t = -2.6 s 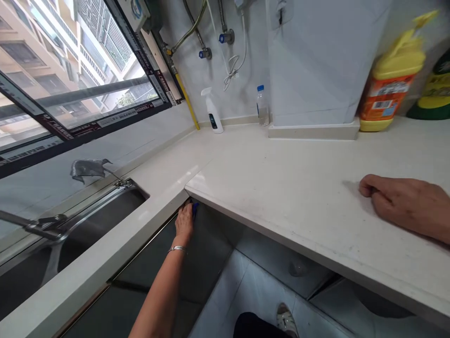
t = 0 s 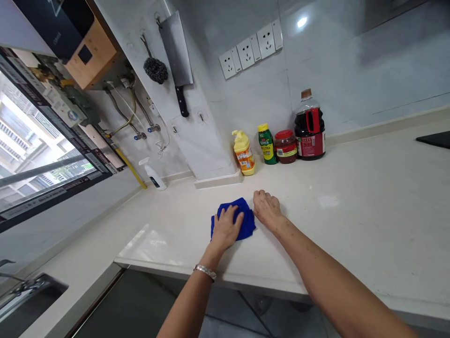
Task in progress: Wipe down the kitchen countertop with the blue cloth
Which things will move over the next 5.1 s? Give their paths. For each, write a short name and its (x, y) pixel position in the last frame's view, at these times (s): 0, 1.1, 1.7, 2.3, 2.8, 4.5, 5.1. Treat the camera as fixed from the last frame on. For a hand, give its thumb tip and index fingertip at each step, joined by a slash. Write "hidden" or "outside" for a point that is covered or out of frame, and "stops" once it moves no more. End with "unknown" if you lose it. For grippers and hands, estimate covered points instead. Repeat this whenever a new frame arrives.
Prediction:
blue cloth: (233, 220) (190, 236) (251, 246) (232, 202) (223, 195) hidden (211, 244)
left hand: (239, 212)/(236, 205) (206, 235)/(201, 222) (271, 258)/(266, 230) (243, 200)/(240, 192) (231, 193)/(231, 187) unknown

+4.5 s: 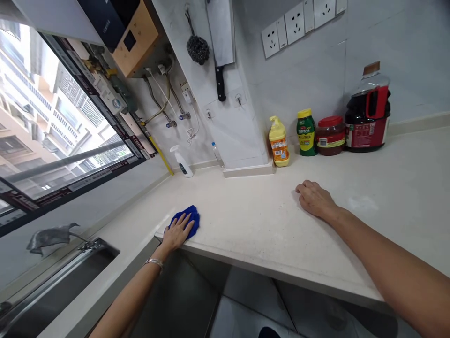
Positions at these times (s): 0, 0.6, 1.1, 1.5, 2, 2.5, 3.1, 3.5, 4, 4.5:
blue cloth: hidden (249, 230) (282, 232) (281, 231) (268, 228) (312, 227) (307, 224) (351, 247) (334, 246) (251, 226)
right hand: (303, 195)/(297, 193) (303, 195)/(298, 192) (303, 191)/(298, 189) (306, 193)/(299, 191) (303, 190)/(298, 188) (307, 186)/(301, 187) (299, 209)/(299, 202) (338, 232)/(324, 217) (321, 255)/(301, 231) (234, 236)/(231, 222)

